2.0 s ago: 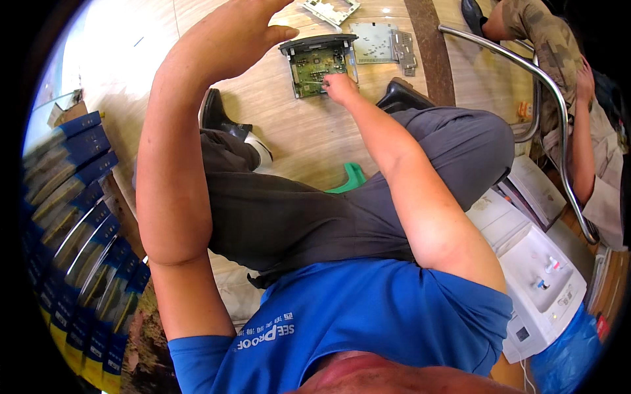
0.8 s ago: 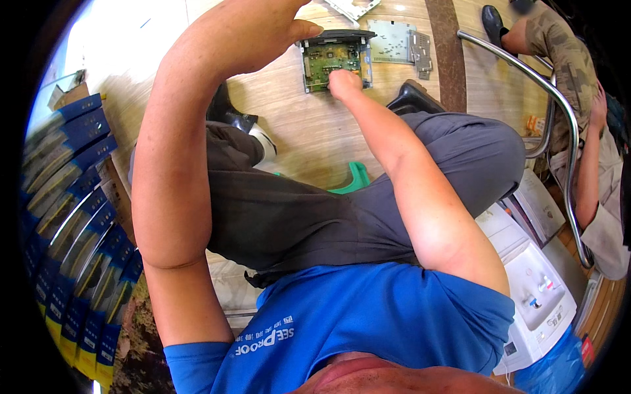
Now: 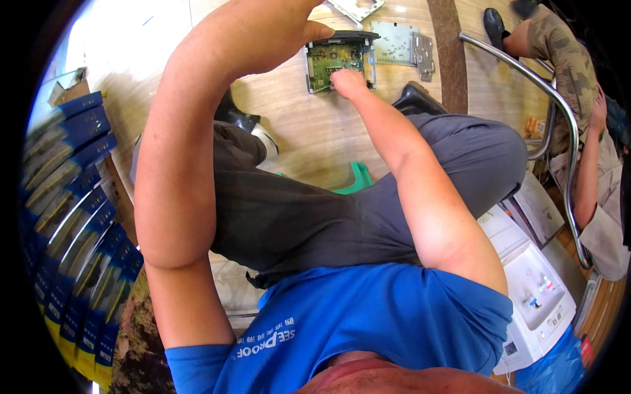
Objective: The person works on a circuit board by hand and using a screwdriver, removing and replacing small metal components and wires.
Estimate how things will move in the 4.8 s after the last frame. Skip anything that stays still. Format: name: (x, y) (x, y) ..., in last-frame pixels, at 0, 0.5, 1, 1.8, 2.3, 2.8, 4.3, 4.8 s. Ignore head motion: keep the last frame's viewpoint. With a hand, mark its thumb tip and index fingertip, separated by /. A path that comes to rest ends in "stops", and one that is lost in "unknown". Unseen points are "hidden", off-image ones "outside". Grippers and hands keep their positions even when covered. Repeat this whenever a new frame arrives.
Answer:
left hand: (316, 29)/(306, 3) (330, 26)/outside (335, 29)/outside (327, 30)/(316, 1) (330, 42)/(320, 15) (331, 45)/(323, 15) (324, 43)/(323, 10) (321, 43)/(319, 8)

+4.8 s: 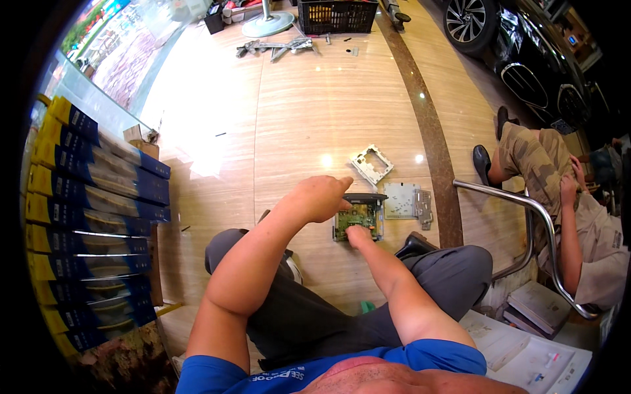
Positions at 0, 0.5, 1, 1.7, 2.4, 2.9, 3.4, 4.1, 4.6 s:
left hand: (346, 206)/(347, 181) (347, 207)/(348, 182) (347, 207)/(347, 183) (345, 205)/(347, 180) (349, 209)/(353, 182) (369, 223)/(380, 196) (364, 224)/(372, 204) (390, 238)/(400, 222) unknown
right hand: (353, 236)/(350, 237) (351, 237)/(350, 237) (351, 237)/(350, 237) (351, 238)/(351, 239) (346, 248)/(347, 244) (414, 234)/(419, 224) (410, 239)/(414, 228) (405, 242)/(410, 232) (402, 241)/(407, 231)

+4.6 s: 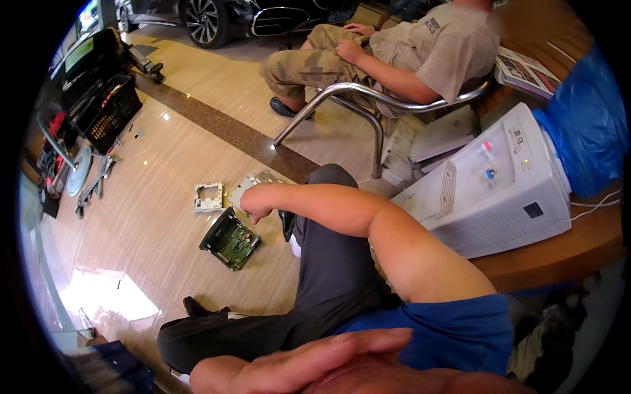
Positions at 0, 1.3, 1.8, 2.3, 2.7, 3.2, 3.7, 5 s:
small thin screwdriver: (247, 218) hidden (251, 214) (257, 206) (253, 219) hidden hidden hidden
left hand: outside/(337, 349) (155, 269)/(113, 236) (112, 185)/(63, 143) (186, 252)/(174, 234) (158, 239)/(147, 221) (180, 247)/(168, 230) (188, 227)/(181, 227) (174, 242)/(165, 230)
right hand: (258, 224)/(256, 214) (267, 220)/(267, 212) (263, 218)/(263, 210) (268, 217)/(269, 205) (261, 223)/(262, 212) (257, 220)/(264, 215) (256, 251)/(253, 247) (238, 261)/(241, 259)

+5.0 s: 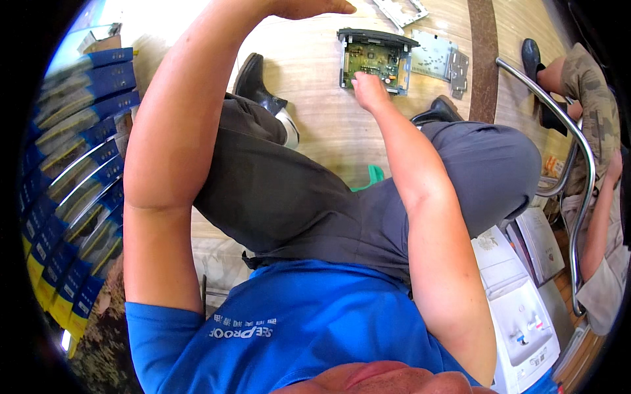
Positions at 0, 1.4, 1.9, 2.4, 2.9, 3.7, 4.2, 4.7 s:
left hand: (345, 5)/outside (342, 2)/outside (347, 4)/outside (342, 8)/outside (350, 6)/outside (359, 6)/outside (351, 5)/outside unknown
right hand: (352, 81)/(357, 82) (349, 78)/(355, 82) (342, 81)/(347, 83) (347, 82)/(348, 84) (345, 80)/(348, 83) (350, 78)/(350, 75) stops

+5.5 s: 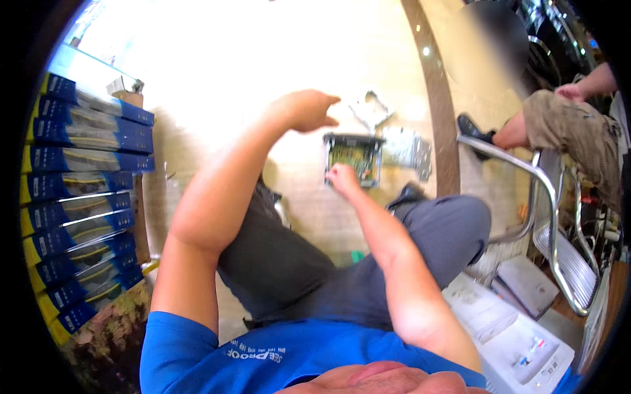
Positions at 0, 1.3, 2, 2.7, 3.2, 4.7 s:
left hand: (335, 124)/(337, 99) (341, 127)/(335, 112) (348, 139)/(344, 120) (339, 132)/(338, 111) (340, 131)/(337, 115) (343, 132)/(339, 117)

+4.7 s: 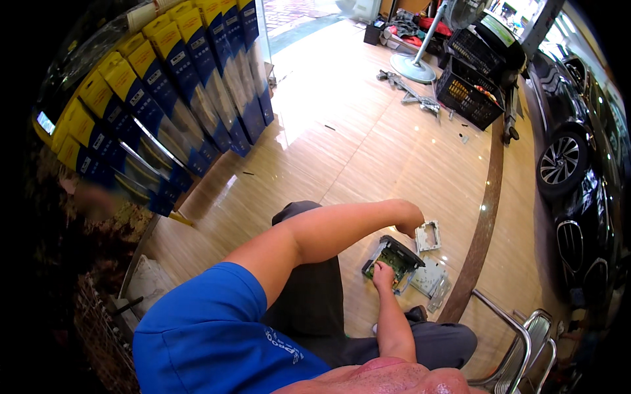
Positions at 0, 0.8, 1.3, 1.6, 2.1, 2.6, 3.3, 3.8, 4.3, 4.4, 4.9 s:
left hand: (410, 240)/(413, 229) (407, 236)/(408, 227) (406, 232)/(416, 217) (405, 232)/(415, 218) (405, 231)/(414, 217) (406, 232)/(415, 218) (405, 232)/(415, 218) (405, 233)/(415, 219) (405, 234)/(415, 220) (405, 235)/(416, 221) (408, 231)/(416, 215)

